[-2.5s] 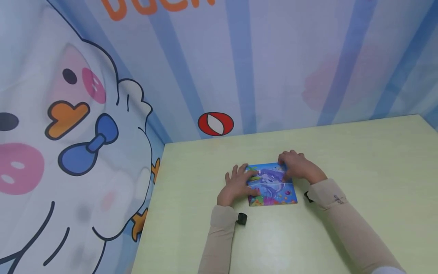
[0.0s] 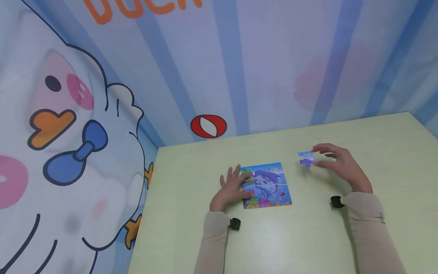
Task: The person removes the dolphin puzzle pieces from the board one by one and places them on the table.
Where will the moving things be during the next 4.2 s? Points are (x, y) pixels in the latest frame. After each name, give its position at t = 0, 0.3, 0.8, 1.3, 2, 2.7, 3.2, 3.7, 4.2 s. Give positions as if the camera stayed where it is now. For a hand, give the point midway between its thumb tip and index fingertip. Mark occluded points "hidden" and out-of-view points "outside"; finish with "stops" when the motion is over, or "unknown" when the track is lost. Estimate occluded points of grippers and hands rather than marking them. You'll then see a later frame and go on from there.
puzzle piece with sky and purple tab: (306, 158) (315, 159) (326, 161) (330, 164) (329, 165) stops
right hand: (305, 154) (313, 154) (325, 158) (328, 161) (327, 161) (321, 153) (310, 154) (300, 157) (286, 162)

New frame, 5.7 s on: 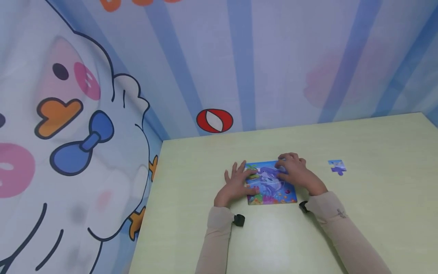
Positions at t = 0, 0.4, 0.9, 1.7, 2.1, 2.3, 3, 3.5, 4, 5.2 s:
puzzle piece with dolphin's back: (267, 168) (267, 168) (268, 168) (272, 165) (281, 162) (287, 162) (303, 158) (311, 157) (315, 159) (317, 165)
right hand: (271, 169) (271, 167) (271, 166) (276, 162) (285, 160) (291, 160) (307, 157) (312, 157) (317, 158) (318, 163)

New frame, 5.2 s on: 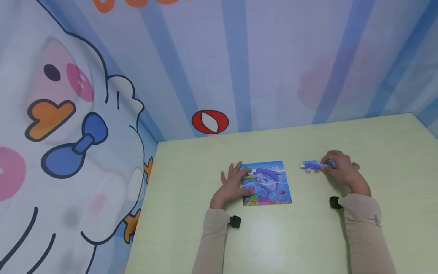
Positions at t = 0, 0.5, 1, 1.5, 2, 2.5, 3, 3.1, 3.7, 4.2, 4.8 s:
right hand: (313, 163) (314, 163) (313, 158) (306, 151) (294, 152) (281, 157) (267, 164) (264, 165) (253, 169) stops

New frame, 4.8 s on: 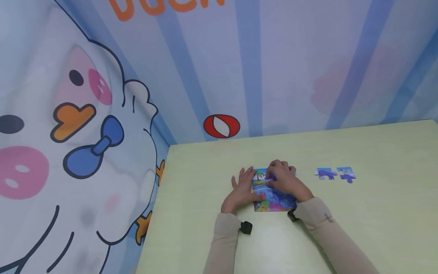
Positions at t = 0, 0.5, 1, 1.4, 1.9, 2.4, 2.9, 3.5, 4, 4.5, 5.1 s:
puzzle piece with palm tree: (260, 176) (261, 176) (263, 175) (269, 173) (285, 165) (293, 163) (297, 166) (302, 170) stops
right hand: (263, 177) (265, 176) (268, 175) (273, 174) (285, 168) (294, 166) (297, 167) (301, 170) (303, 172) (299, 173) (287, 183)

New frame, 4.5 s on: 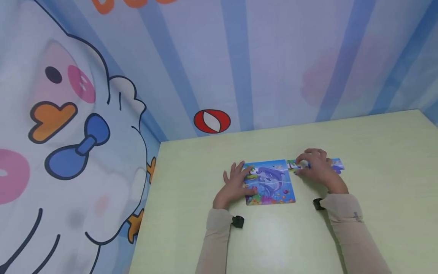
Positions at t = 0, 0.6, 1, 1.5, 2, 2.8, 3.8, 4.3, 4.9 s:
puzzle piece with dolphin's tail and water: (281, 180) (281, 180) (281, 180) (281, 181) (280, 180) (286, 177) (311, 173) (323, 172) (340, 176)
right hand: (290, 166) (279, 176) (278, 177) (278, 177) (279, 178) (285, 175) (309, 171) (320, 170) (335, 175)

